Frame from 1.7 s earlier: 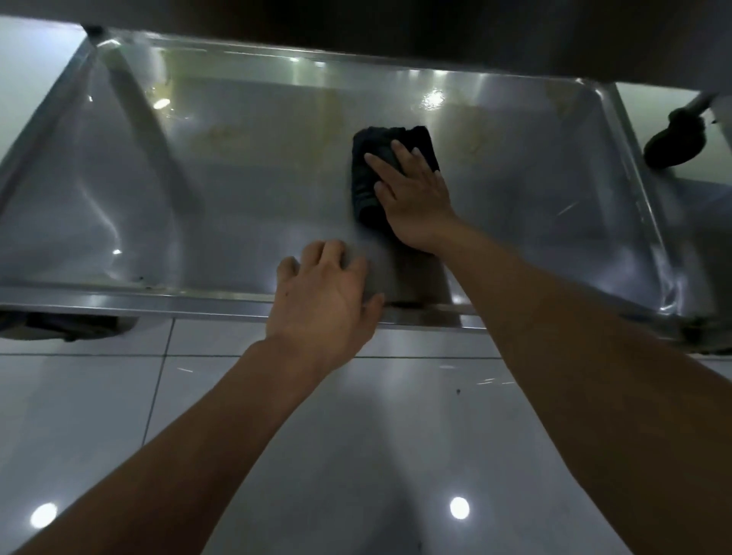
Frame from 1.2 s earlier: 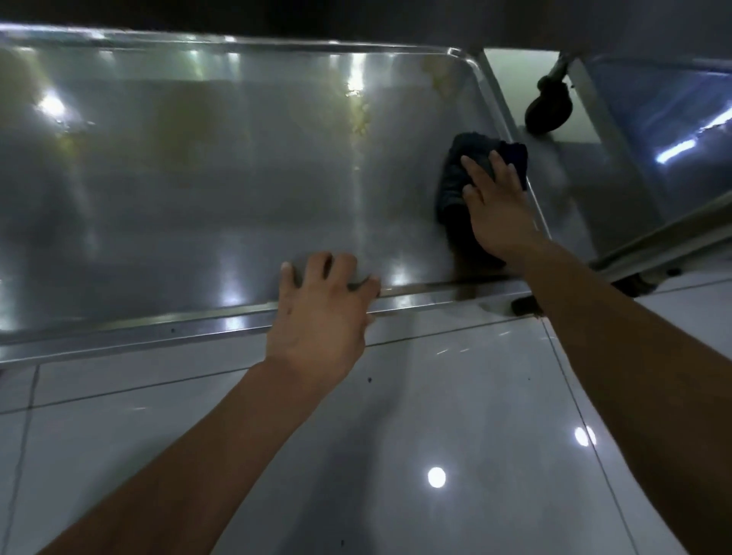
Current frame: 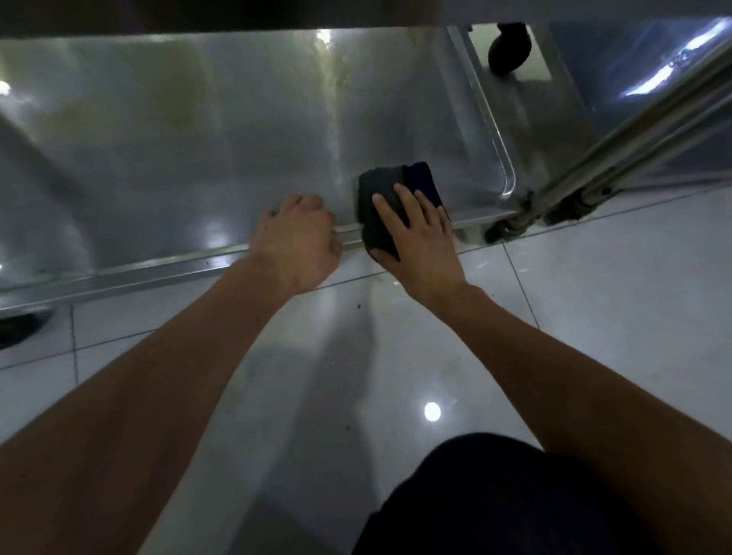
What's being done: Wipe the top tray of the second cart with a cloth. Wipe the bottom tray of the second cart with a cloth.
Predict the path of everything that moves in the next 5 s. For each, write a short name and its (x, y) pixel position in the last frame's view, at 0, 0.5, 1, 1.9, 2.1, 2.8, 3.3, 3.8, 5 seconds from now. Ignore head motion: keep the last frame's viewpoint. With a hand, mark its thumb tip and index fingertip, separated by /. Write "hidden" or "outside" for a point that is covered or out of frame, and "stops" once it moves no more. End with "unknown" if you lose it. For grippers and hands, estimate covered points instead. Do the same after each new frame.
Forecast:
dark folded cloth: (398, 204) (371, 234) (416, 274) hidden hidden hidden hidden hidden hidden
left hand: (334, 234)/(326, 230) (292, 259)/(292, 245) (259, 313)/(257, 267) unknown
right hand: (376, 247)/(383, 195) (378, 278)/(367, 228) (438, 359)/(414, 267) unknown

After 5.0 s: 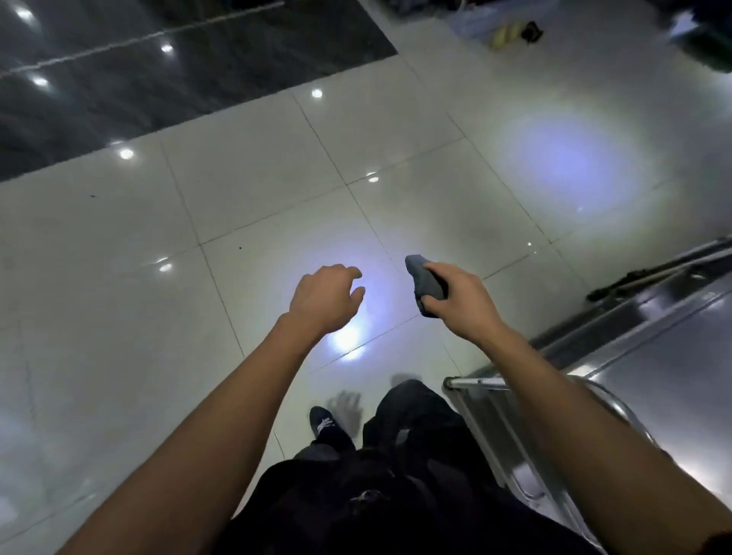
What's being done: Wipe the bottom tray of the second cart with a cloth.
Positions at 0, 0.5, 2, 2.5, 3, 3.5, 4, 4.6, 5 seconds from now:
dark folded cloth: (426, 284) (524, 210) (666, 217) (647, 229) (600, 236) (584, 262) (579, 291) (598, 326) (593, 326)
left hand: (359, 285)/(357, 271) (476, 183)/(474, 178) (670, 158)/(668, 168) (673, 192)/(668, 203) (646, 194)/(643, 203) (607, 243)/(610, 254) (598, 272)/(608, 283) (605, 294)/(610, 305) (599, 293)/(609, 303)
right hand: (432, 303)/(423, 281) (519, 221)/(526, 199) (656, 211)/(675, 223) (640, 220)/(653, 238) (597, 228)/(605, 244) (581, 256)/(590, 269) (576, 285)/(586, 297) (595, 319)/(605, 333) (592, 319)/(600, 332)

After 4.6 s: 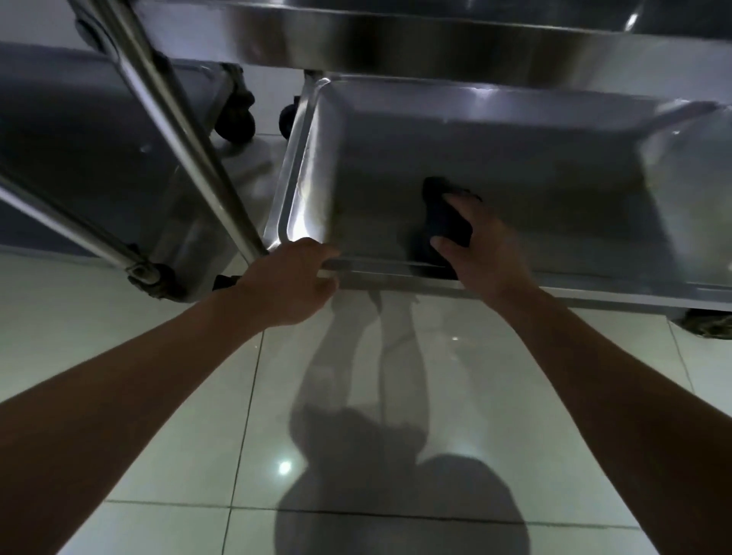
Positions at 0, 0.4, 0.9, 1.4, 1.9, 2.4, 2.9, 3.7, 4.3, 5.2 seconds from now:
dark folded cloth: (446, 217) (438, 232) (405, 230) (321, 214) (384, 230) (545, 249) (570, 251) (315, 199) (420, 198) (570, 225)
left hand: (332, 278)/(336, 251) (324, 294)/(325, 259) (313, 305)/(315, 267) (297, 313)/(294, 288) (307, 309)/(297, 280) (446, 305)/(443, 277) (410, 303)/(405, 267) (302, 315)/(310, 277) (350, 290)/(336, 264) (459, 269)/(454, 256)
right hand: (435, 238)/(446, 197) (424, 246)/(430, 213) (385, 253)/(380, 223) (305, 242)/(293, 213) (366, 254)/(356, 225) (529, 264)/(525, 235) (547, 263)/(548, 235) (297, 218)/(286, 195) (403, 214)/(395, 189) (550, 230)/(550, 204)

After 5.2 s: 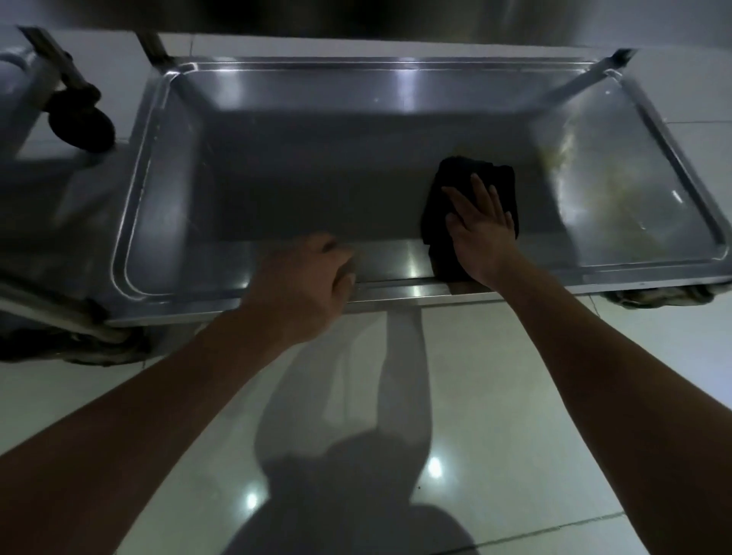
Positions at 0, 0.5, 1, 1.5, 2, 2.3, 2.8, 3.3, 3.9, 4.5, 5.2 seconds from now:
dark folded cloth: (470, 206) (285, 181) (174, 185) (389, 194) (453, 262) (439, 241) (510, 228) (694, 224) (598, 212) (428, 203) (687, 194)
left hand: (348, 273)/(346, 258) (210, 295)/(211, 283) (213, 300)/(212, 268) (332, 292)/(335, 278) (394, 330)/(384, 288) (381, 310)/(385, 293) (471, 292)/(456, 289) (630, 286)/(611, 279) (479, 253)/(471, 244) (403, 280)/(398, 270) (619, 250)/(610, 243)
right hand: (450, 214)/(447, 185) (259, 200)/(253, 170) (152, 204)/(135, 179) (374, 217)/(367, 189) (447, 296)/(434, 281) (427, 267)/(415, 232) (503, 251)/(485, 215) (687, 238)/(676, 204) (584, 220)/(574, 189) (419, 220)/(401, 189) (676, 198)/(667, 170)

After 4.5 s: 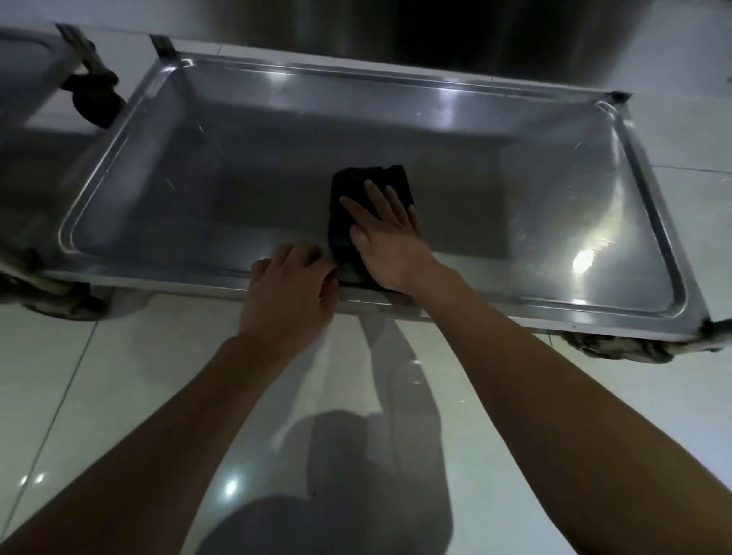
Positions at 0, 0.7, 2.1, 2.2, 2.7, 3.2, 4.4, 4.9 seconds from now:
dark folded cloth: (369, 212) (659, 242) (395, 180) (435, 179) (644, 202) (667, 283) (356, 271) (241, 286)
left hand: (325, 283)/(325, 273) (561, 288)/(558, 281) (380, 264)/(379, 245) (417, 265)/(415, 245) (608, 323)/(567, 287) (589, 328)/(557, 291) (284, 300)/(292, 291) (128, 338)/(145, 308)
right hand: (356, 227)/(345, 195) (644, 244)/(642, 214) (381, 187)/(372, 163) (421, 186)/(413, 162) (632, 201)/(627, 175) (650, 289)/(648, 260) (339, 319)/(335, 274) (230, 326)/(230, 281)

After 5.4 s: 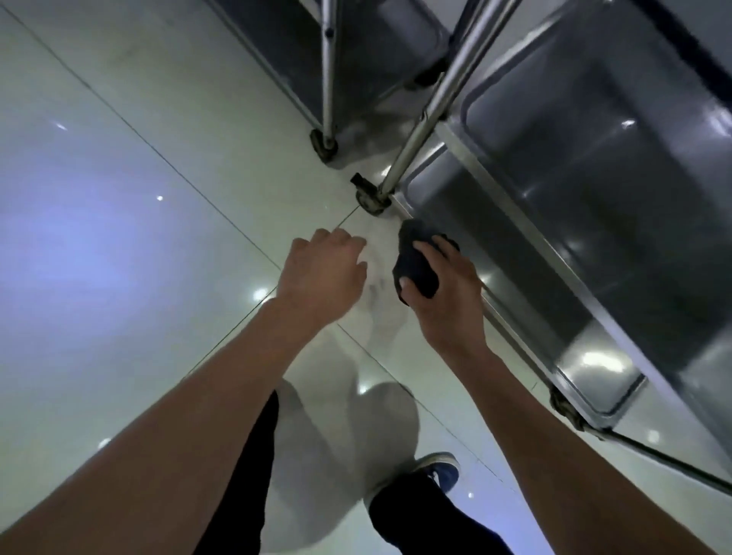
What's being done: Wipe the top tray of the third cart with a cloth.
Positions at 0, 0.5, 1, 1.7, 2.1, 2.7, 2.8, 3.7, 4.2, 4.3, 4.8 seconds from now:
dark folded cloth: (420, 257) outside hidden hidden hidden outside outside outside outside outside outside
left hand: (362, 259)/(360, 241) outside unknown
right hand: (404, 279)/(419, 243) outside unknown

